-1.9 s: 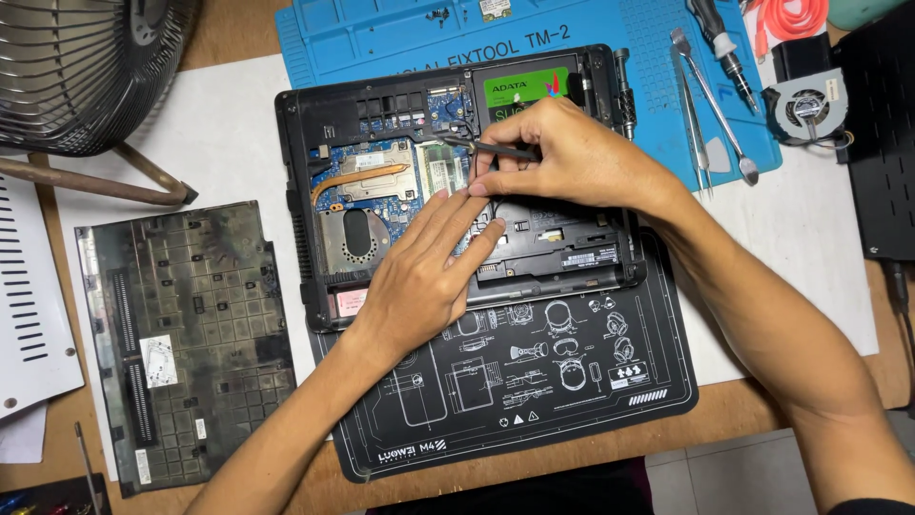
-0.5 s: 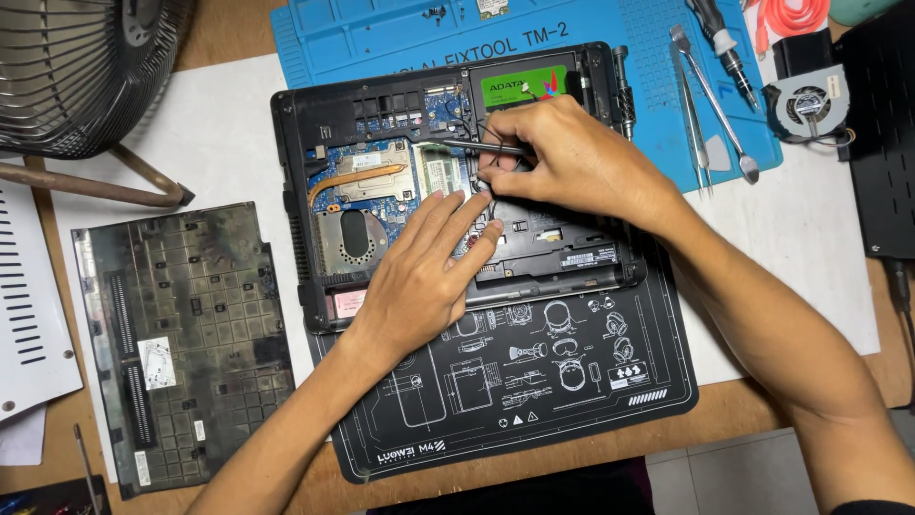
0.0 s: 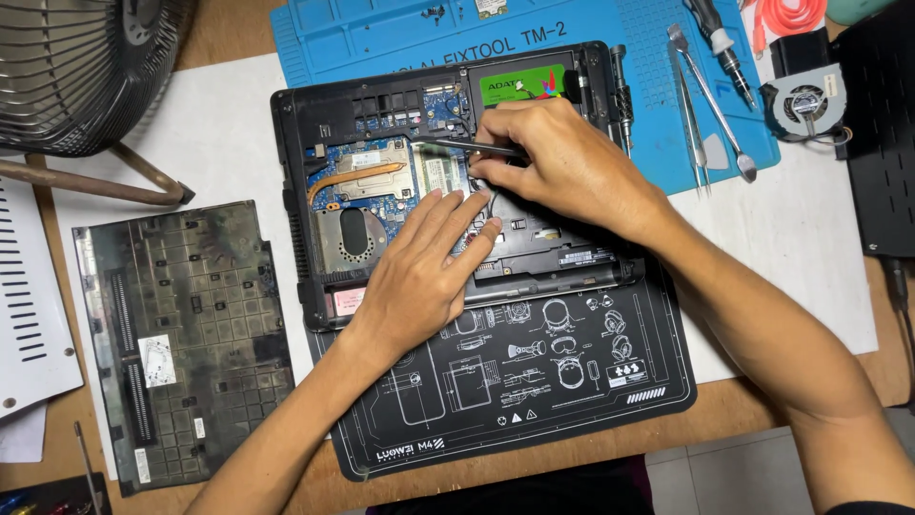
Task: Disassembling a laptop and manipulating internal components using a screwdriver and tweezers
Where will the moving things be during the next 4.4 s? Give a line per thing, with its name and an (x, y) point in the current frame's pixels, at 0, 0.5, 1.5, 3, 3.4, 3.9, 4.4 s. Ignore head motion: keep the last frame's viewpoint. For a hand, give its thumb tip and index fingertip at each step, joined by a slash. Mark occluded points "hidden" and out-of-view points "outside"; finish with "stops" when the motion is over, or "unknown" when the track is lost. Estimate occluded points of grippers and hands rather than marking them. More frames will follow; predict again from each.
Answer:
black plastic spudger: (475, 146) (497, 138) (499, 151) (478, 154) (474, 155) (482, 150) (485, 99)
left hand: (452, 258)/(495, 224) (451, 258)/(495, 224) (452, 254)/(495, 204) (459, 252)/(484, 191) (457, 249)/(481, 191) (454, 251)/(479, 188) (462, 252)/(485, 197)
right hand: (476, 168)/(504, 164) (475, 178)/(494, 153) (496, 177)/(498, 162) (478, 178)/(488, 159) (475, 173)/(491, 163) (482, 170)/(495, 158) (507, 126)/(479, 124)

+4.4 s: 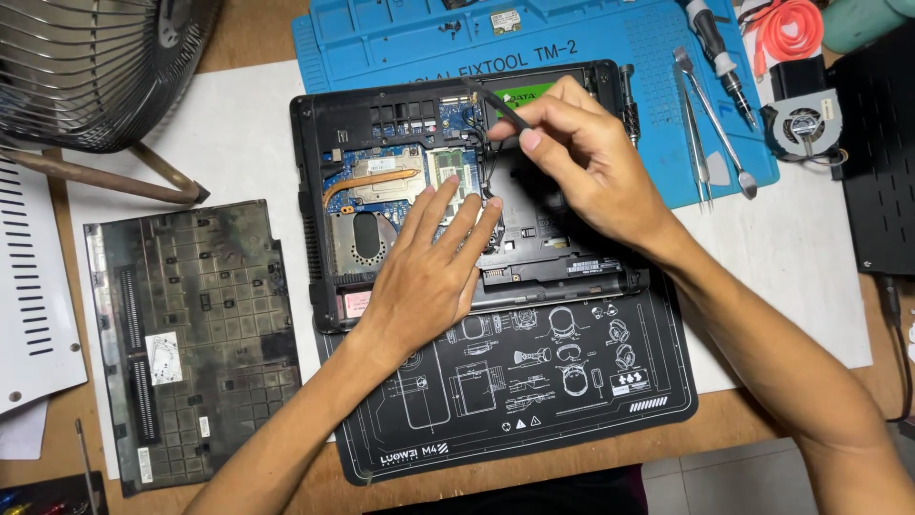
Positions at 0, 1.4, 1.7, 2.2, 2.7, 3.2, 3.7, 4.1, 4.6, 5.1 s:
black plastic spudger: (502, 109) hidden (519, 157) (513, 205) (514, 209) (530, 142) (535, 124) (544, 116) (476, 172) (479, 169)
left hand: (471, 257)/(497, 203) (472, 255)/(482, 228) (476, 255)/(492, 208) (473, 255)/(485, 217) (476, 255)/(486, 217) (476, 254)/(495, 200) (474, 256)/(493, 197) (461, 253)/(489, 197) (455, 259)/(490, 197) (453, 259)/(491, 196)
right hand: (523, 135)/(494, 132) (499, 202)/(471, 205) (497, 177)/(498, 179) (506, 196)/(490, 196) (511, 197)/(495, 199) (508, 165)/(507, 156) (517, 145)/(513, 136) (528, 138)/(525, 134) (497, 174)/(485, 161) (516, 158)/(500, 149)

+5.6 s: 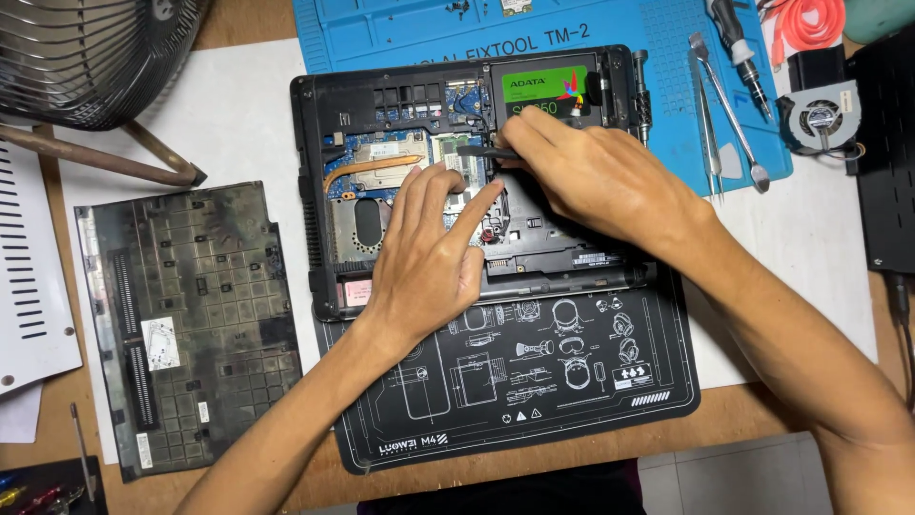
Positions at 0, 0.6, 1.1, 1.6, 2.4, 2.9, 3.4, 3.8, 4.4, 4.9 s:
black plastic spudger: (489, 152) (495, 136) (537, 100) (576, 130) (547, 177) (543, 189) (544, 188) (546, 184) (551, 184) (542, 187)
right hand: (547, 164)/(518, 149) (510, 169)/(521, 167) (511, 116)/(529, 97) (563, 133)/(545, 135) (547, 171)/(526, 178) (543, 185)/(520, 185) (543, 184)/(521, 186) (551, 178)/(527, 181) (543, 180)/(535, 177) (534, 180)/(514, 178)

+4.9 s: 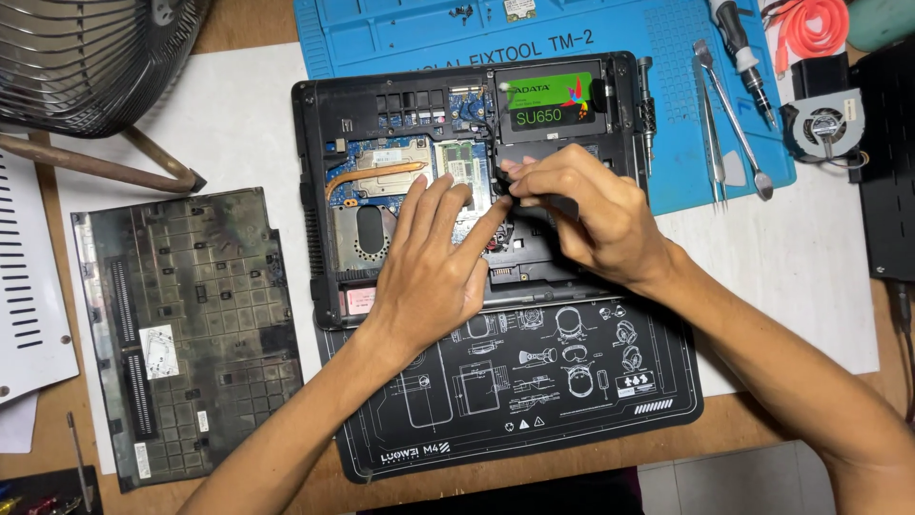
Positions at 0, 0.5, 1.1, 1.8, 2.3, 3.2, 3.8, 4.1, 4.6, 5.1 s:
black plastic spudger: (546, 197) (551, 184) (605, 141) (488, 102) (510, 83) (511, 104) (491, 121) (486, 124) (506, 101) (513, 99)
left hand: (469, 253)/(503, 201) (472, 254)/(506, 197) (460, 249)/(492, 182) stops
right hand: (538, 189)/(518, 188) (543, 182)/(529, 176) (603, 145)/(577, 140) (478, 131)/(487, 122) (491, 135)/(503, 121) (504, 135)/(504, 132) (505, 148)/(517, 126) (489, 144)/(512, 131) (484, 140)/(496, 124) (497, 135)/(515, 130)

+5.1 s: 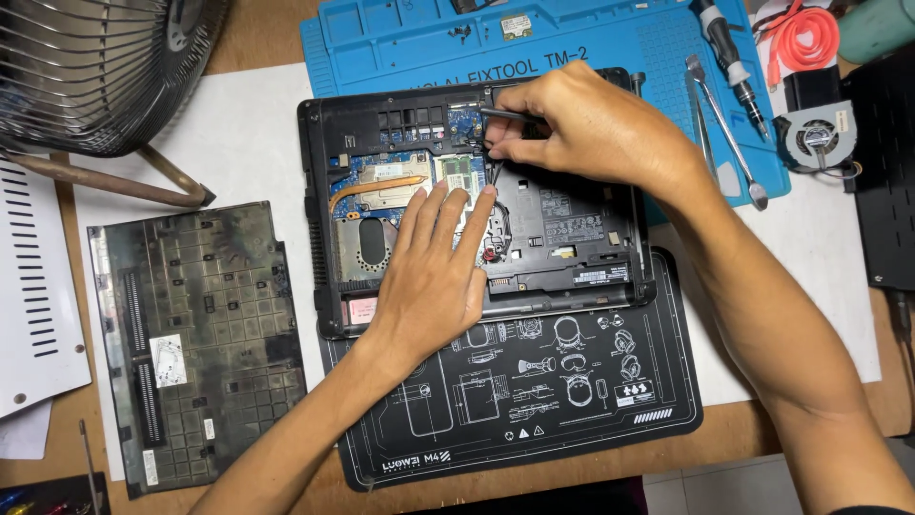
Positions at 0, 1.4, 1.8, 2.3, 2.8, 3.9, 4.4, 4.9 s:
black plastic spudger: (510, 116) (513, 117) (516, 117) (506, 122) (503, 128) (548, 76) (546, 118) (541, 130)
left hand: (471, 265)/(491, 192) (464, 233)/(489, 176) (471, 236)/(493, 184) (466, 233)/(490, 179) (466, 233)/(490, 176) (468, 235)/(491, 174) stops
right hand: (495, 151)/(512, 146) (499, 158)/(520, 142) (511, 153)/(542, 148) (493, 155)/(535, 148) (521, 163)/(539, 159) (512, 98)/(509, 90) (527, 133)/(518, 130) (524, 137)/(516, 135)

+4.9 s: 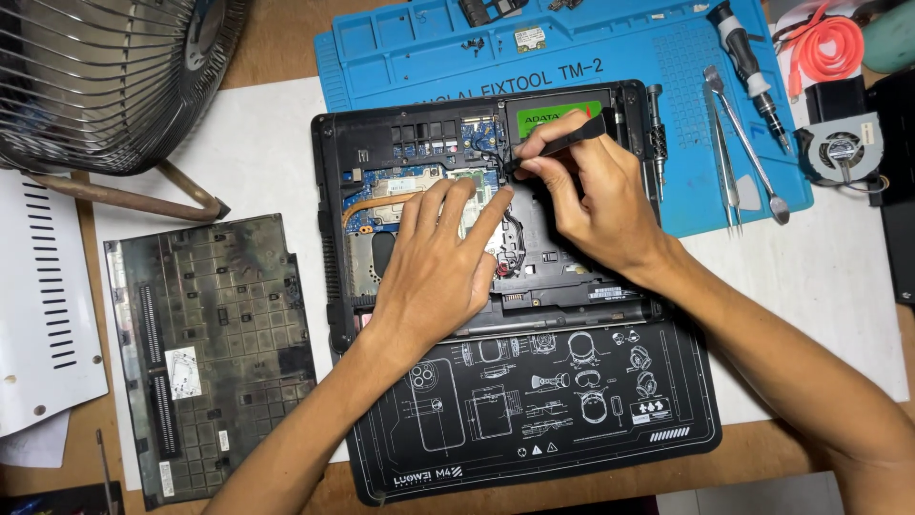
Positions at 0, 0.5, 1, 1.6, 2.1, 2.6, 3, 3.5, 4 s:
black plastic spudger: (555, 146) (550, 146) (556, 139) (555, 148) (559, 135) (563, 133) (561, 138) (556, 143) (584, 126)
left hand: (485, 249)/(505, 191) (484, 248)/(509, 179) (481, 247)/(505, 182) (470, 248)/(504, 185) (471, 247)/(502, 178) (469, 248)/(496, 173) stops
right hand: (538, 153)/(530, 151) (531, 156)/(526, 153) (534, 150)/(532, 145) (520, 156)/(519, 155) (530, 142)/(530, 139) (542, 139)/(538, 136) (532, 144)/(531, 141) (523, 147)/(521, 148) (562, 128)/(560, 124)

